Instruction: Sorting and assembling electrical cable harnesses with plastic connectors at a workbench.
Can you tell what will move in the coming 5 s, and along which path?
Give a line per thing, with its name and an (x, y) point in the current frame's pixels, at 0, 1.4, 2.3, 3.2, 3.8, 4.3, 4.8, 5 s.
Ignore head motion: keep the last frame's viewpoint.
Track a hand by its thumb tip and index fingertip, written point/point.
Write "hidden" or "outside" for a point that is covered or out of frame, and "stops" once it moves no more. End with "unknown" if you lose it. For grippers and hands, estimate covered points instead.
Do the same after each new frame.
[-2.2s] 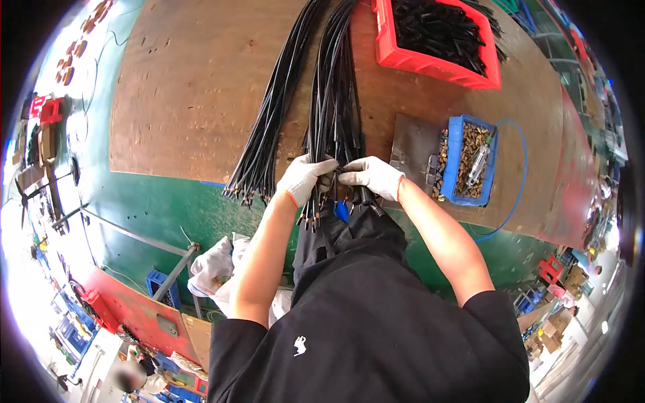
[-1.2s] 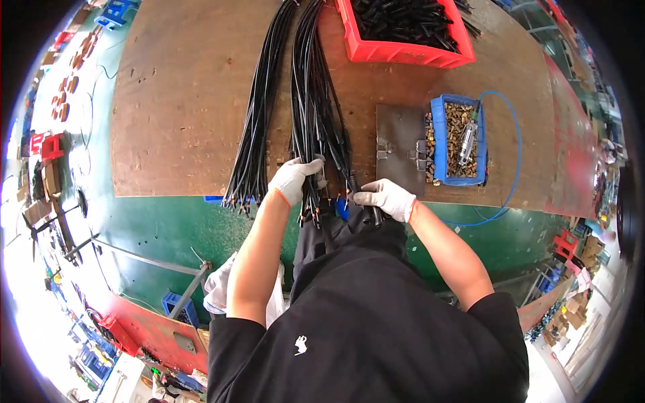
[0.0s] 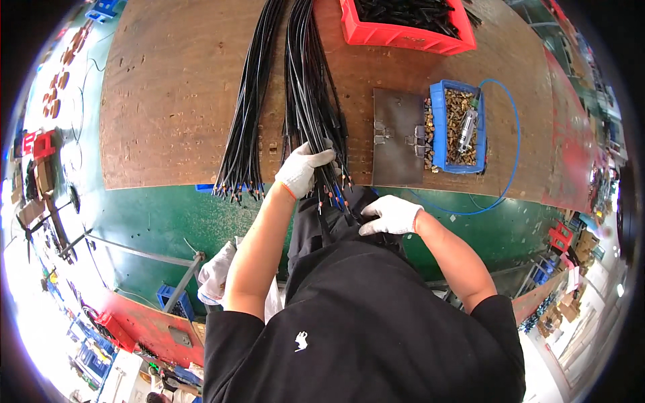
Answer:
black cable bundle with sleeves: (312, 101) (303, 90) (311, 102) (313, 101) (313, 101) (310, 100) (307, 93) (305, 87)
handful of black plastic sleeves: (367, 220) (333, 158) (373, 209) (376, 214) (373, 211) (367, 208) (335, 147) (327, 123)
left hand: (332, 154)/(330, 146) (309, 148)/(313, 147) (333, 150)/(332, 147) (330, 149)/(330, 148) (331, 148)/(330, 147) (331, 150)/(329, 149) (302, 141)/(307, 156) (297, 136)/(305, 151)
right hand: (362, 232)/(363, 216) (319, 140)/(315, 140) (364, 213)/(360, 201) (364, 212)/(359, 206) (361, 208)/(357, 203) (352, 204)/(348, 198) (317, 135)/(317, 139) (314, 111)/(315, 113)

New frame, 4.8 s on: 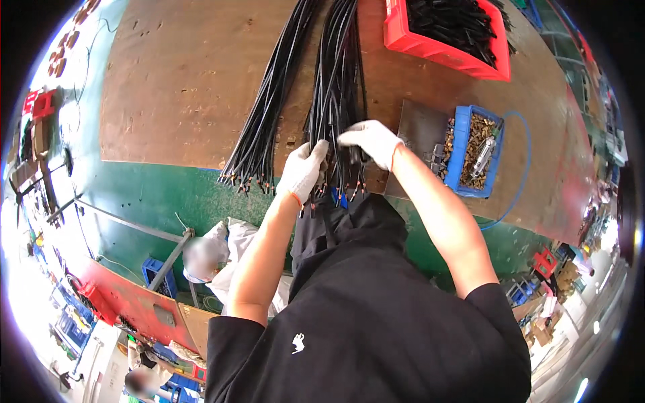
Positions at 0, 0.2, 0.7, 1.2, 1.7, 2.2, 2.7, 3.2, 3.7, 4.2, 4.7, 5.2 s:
handful of black plastic sleeves: (356, 153) (351, 126) (353, 157) (367, 173) (384, 209) (383, 213) (380, 212) (368, 179) (356, 146) (367, 175) (382, 208) (379, 204)
left hand: (325, 142)/(326, 157) (321, 137)/(326, 153) (341, 150)/(341, 151) (340, 150)/(341, 148) (349, 147)/(350, 146) (346, 148)/(346, 145) (352, 149)/(349, 147) (347, 145)/(348, 153) (351, 148)/(351, 148) (345, 148)/(345, 147) (345, 143)/(345, 147) (347, 141)/(347, 146)
right hand: (341, 138)/(338, 141) (341, 111)/(340, 113) (343, 131)/(340, 133) (357, 174)/(356, 160) (379, 220)/(374, 203) (379, 224)/(375, 208) (375, 227)/(371, 213) (352, 152)/(352, 153) (350, 132)/(348, 130) (360, 184)/(356, 175) (378, 217)/(377, 201) (372, 215)/(369, 203)

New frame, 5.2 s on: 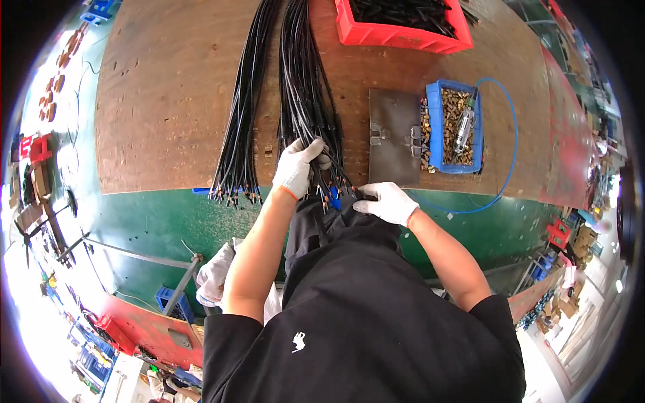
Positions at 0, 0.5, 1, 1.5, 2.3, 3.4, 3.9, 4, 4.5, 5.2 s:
black cable bundle with sleeves: (307, 101) (304, 96) (299, 88) (303, 93) (304, 91) (300, 82) (310, 86) (312, 86) (310, 99) (298, 108)
handful of black plastic sleeves: (363, 195) (358, 164) (352, 129) (376, 174) hidden hidden hidden hidden hidden hidden
few black plastic sleeves: hidden hidden hidden hidden hidden (370, 18) (371, 117) (375, 141) (365, 185) (334, 151)
left hand: (319, 139)/(320, 143) (307, 143)/(310, 151) (312, 144)/(319, 150) (315, 135)/(316, 138) (327, 147)/(329, 151) (276, 164)/(286, 162) (315, 158)/(319, 160) (309, 152)/(314, 155) (308, 146)/(315, 152) (333, 166)/(340, 162)
right hand: (357, 207)/(355, 197) (320, 130)/(324, 133) (351, 128)/(343, 121) (386, 181)/(388, 176) (336, 170)/(341, 167) (379, 17)/(369, 14) (372, 129)/(359, 114) (375, 150)/(361, 134) (371, 199)/(356, 176) (325, 158)/(329, 146)

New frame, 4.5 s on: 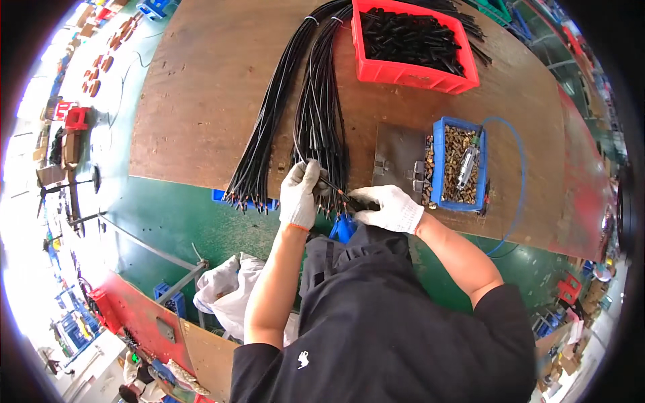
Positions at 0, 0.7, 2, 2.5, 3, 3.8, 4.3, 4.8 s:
few black plastic sleeves: (359, 205) (338, 174) hidden hidden hidden hidden hidden hidden
black plastic sleeve: hidden hidden hidden (351, 214) (319, 209) (301, 240) hidden hidden
left hand: (312, 162)/(318, 168) (334, 186)/(342, 184) (337, 231)/(338, 232) (310, 244)/(313, 243) (295, 237)/(296, 235) (290, 205)/(290, 204) (308, 214)/(306, 212) (336, 226)/(333, 225)
right hand: (362, 217)/(352, 195) (330, 179)/(336, 169) (299, 162)/(306, 158) (339, 206)/(349, 199) (315, 201)/(316, 199) (304, 245)/(296, 239) (359, 194)/(356, 183) (387, 243)/(387, 238)

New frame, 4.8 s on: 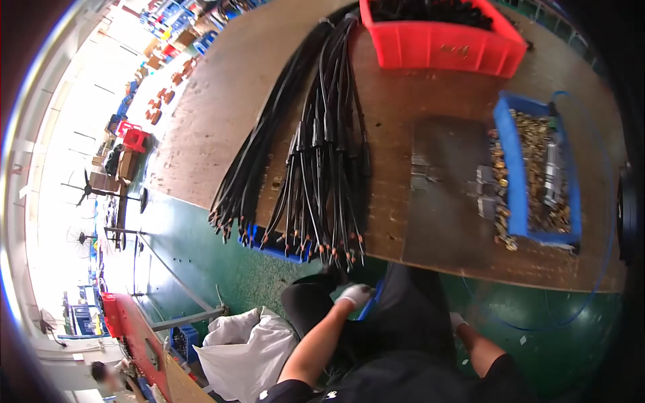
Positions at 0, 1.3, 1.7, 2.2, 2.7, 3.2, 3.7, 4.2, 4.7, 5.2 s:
black cable bundle with sleeves: (329, 131) (329, 131) (330, 123) (326, 139) (318, 139) (318, 146) stops
blue plastic stool: (369, 300) (367, 272) stops
left hand: (372, 291)/(370, 290) (291, 209)/(270, 192) (337, 179)/(294, 159) (312, 207)/(288, 183) (338, 288)/(335, 280) (339, 274)/(336, 274) (340, 266)/(352, 273) (331, 290)/(345, 285) (351, 247)/(364, 266) (301, 280)/(313, 283)
right hand: (438, 316)/(438, 310) (374, 227)/(383, 213) (340, 191)/(369, 177) (340, 213)/(358, 206) (362, 231)/(344, 225) (367, 241)/(348, 240) (365, 246)/(352, 243) (368, 244)/(350, 241) (368, 241)/(351, 240) (374, 239)/(353, 241)

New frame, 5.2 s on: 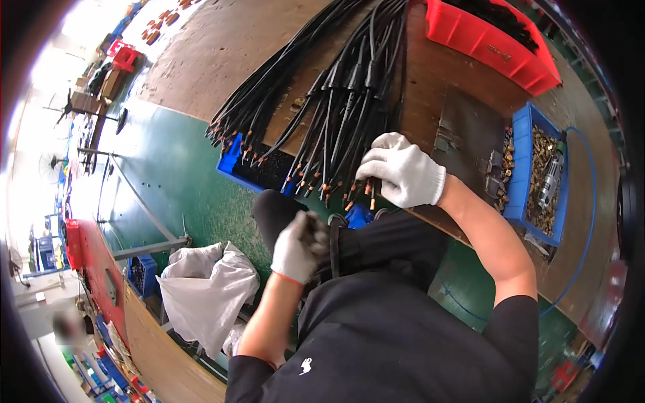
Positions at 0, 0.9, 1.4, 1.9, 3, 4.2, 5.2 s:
left hand: (296, 210)/(309, 216) (352, 184)/(360, 197) (336, 218)/(346, 222) (344, 198)/(350, 215) (339, 195)/(342, 193) (332, 199)/(320, 197) (318, 226)/(324, 232)
right hand: (386, 181)/(368, 177) (363, 176)/(355, 164) (359, 179)/(357, 167) (359, 177)/(358, 166) (346, 172)/(332, 161) (350, 175)/(328, 158) (347, 183)/(336, 170)

